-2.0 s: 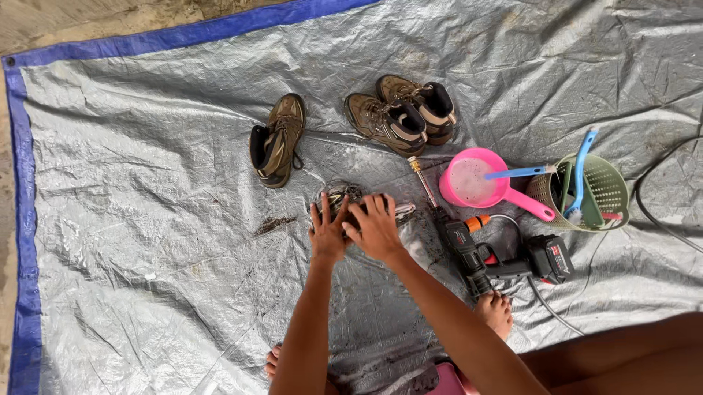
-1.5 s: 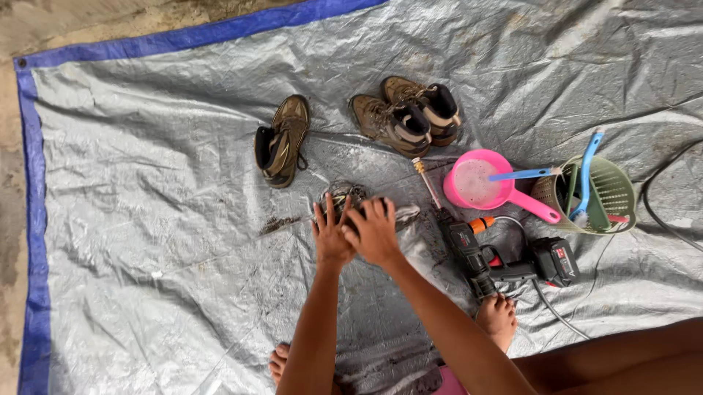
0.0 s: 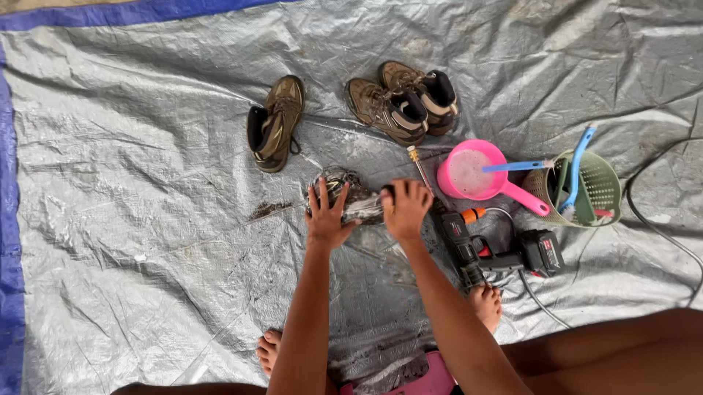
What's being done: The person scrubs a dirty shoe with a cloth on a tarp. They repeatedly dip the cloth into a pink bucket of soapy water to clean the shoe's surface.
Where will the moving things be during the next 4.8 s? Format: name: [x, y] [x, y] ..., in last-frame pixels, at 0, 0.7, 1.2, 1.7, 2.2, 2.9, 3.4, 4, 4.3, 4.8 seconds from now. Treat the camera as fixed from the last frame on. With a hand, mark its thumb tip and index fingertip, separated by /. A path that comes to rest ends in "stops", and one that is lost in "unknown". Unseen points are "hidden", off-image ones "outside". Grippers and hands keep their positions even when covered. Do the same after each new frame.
small black scrub brush: [394, 194] [363, 205] [357, 201] [358, 194] [362, 194] [395, 188] [394, 188] [390, 188] [372, 197] [370, 198]
right hand: [383, 192]/[393, 184] [343, 211]/[349, 201] [343, 201]/[348, 196] [346, 199]/[353, 191] [349, 200]/[357, 191] [381, 185]/[390, 180] [382, 184]/[392, 179] [373, 188]/[384, 182] [358, 199]/[365, 189] [357, 200]/[363, 191]

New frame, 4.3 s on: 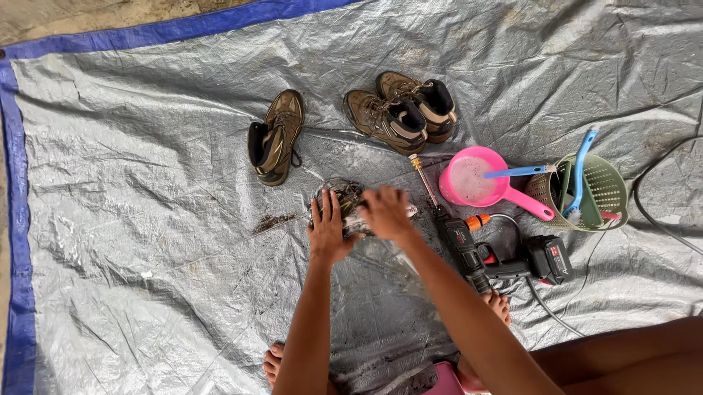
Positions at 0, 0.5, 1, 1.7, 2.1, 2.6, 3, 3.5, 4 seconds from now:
small black scrub brush: [372, 205] [370, 207] [375, 210] [401, 196] [386, 198] [386, 200] [354, 217] [360, 207] [357, 205]
right hand: [358, 208]/[365, 198] [357, 209]/[363, 199] [358, 213]/[365, 204] [390, 196]/[397, 187] [373, 199]/[378, 188] [374, 201]/[379, 189] [339, 227]/[346, 212] [345, 215]/[352, 206] [343, 210]/[347, 203]

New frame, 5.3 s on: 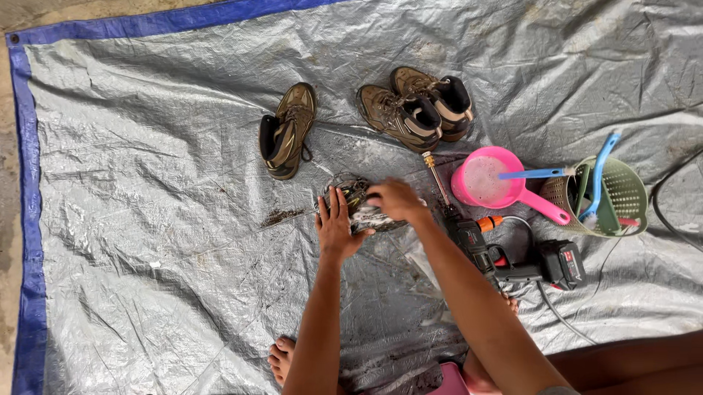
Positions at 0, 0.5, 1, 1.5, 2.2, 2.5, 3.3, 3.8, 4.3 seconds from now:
small black scrub brush: [380, 196] [375, 200] [373, 201] [384, 199] [382, 200] [391, 195] [401, 191] [394, 195] [388, 199]
right hand: [365, 202]/[365, 195] [375, 203]/[362, 190] [361, 222]/[352, 204] [376, 210]/[365, 198] [377, 209]/[361, 202] [380, 208]/[371, 200] [390, 207]/[381, 189] [393, 206]/[374, 193] [384, 208]/[370, 196]

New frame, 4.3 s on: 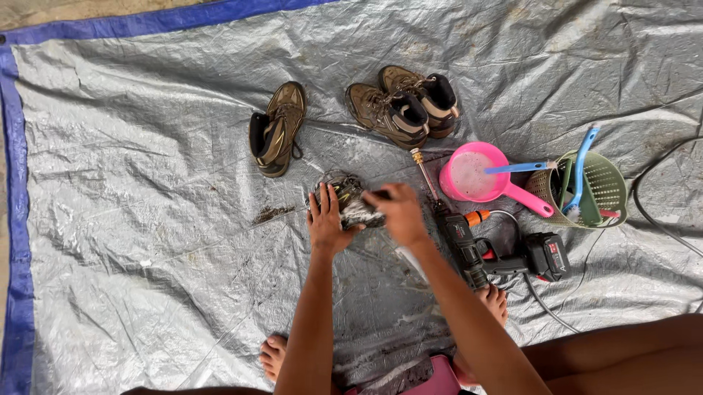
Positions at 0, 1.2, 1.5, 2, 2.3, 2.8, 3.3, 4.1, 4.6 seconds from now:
small black scrub brush: [379, 196] [390, 194] [363, 196] [363, 194] [369, 192] [367, 195] [354, 199] [366, 195] [372, 193]
right hand: [376, 205]/[362, 194] [389, 189]/[381, 184] [362, 201]/[352, 192] [362, 198]/[352, 189] [367, 188]/[357, 175] [370, 197]/[365, 190] [352, 202]/[348, 199] [367, 205]/[357, 188] [372, 200]/[365, 185]

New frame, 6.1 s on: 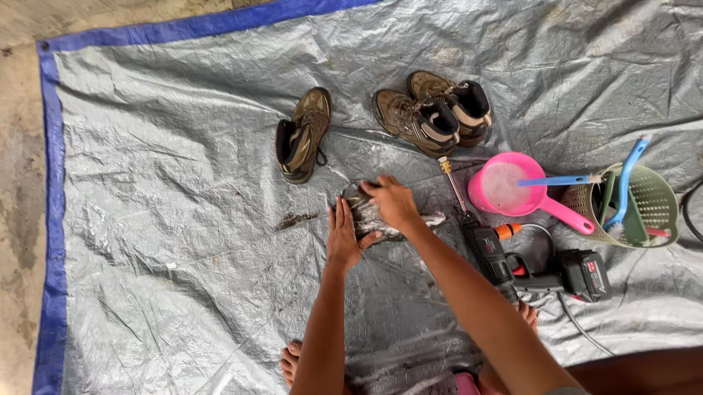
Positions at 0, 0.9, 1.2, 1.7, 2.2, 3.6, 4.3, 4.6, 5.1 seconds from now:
small black scrub brush: [372, 189] [365, 188] [367, 207] [368, 206] [378, 220] [376, 181] [374, 210] [422, 204] [415, 185]
left hand: [383, 233]/[343, 199] [384, 235]/[344, 200] [383, 233]/[345, 200] [384, 231]/[344, 197] [383, 233]/[345, 198] [387, 230]/[345, 196] [386, 232]/[345, 196] [385, 234]/[346, 200] [386, 233]/[364, 200]
right hand: [374, 204]/[362, 186] [364, 198]/[354, 185] [365, 217]/[357, 203] [365, 213]/[359, 200] [379, 230]/[369, 220] [368, 191]/[371, 178] [372, 218]/[365, 208] [419, 204]/[411, 197] [412, 191]/[405, 175]

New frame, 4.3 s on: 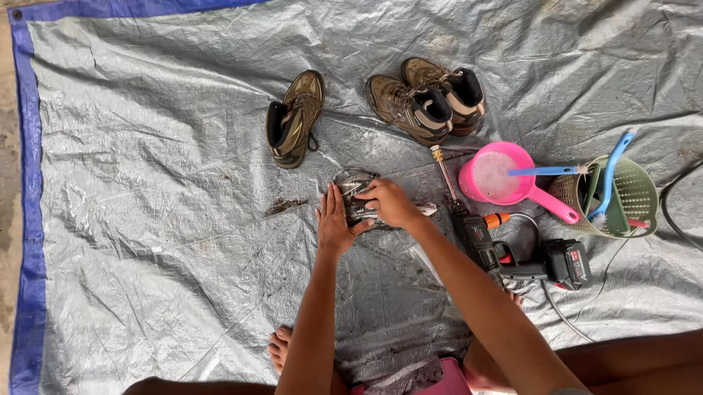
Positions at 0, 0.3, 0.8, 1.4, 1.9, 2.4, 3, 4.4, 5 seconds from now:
small black scrub brush: [365, 199] [412, 194] [407, 175] [418, 181] [415, 185] [417, 186] [381, 200] [422, 192] [411, 194]
left hand: [376, 221]/[336, 185] [375, 223]/[337, 188] [376, 222]/[355, 189] stops
right hand: [362, 207]/[356, 197] [410, 194]/[402, 186] [403, 180]/[396, 164] [415, 181]/[407, 169] [412, 186]/[410, 177] [407, 185]/[413, 178] [369, 200]/[378, 188] [411, 192]/[420, 181] [399, 193]/[410, 183]

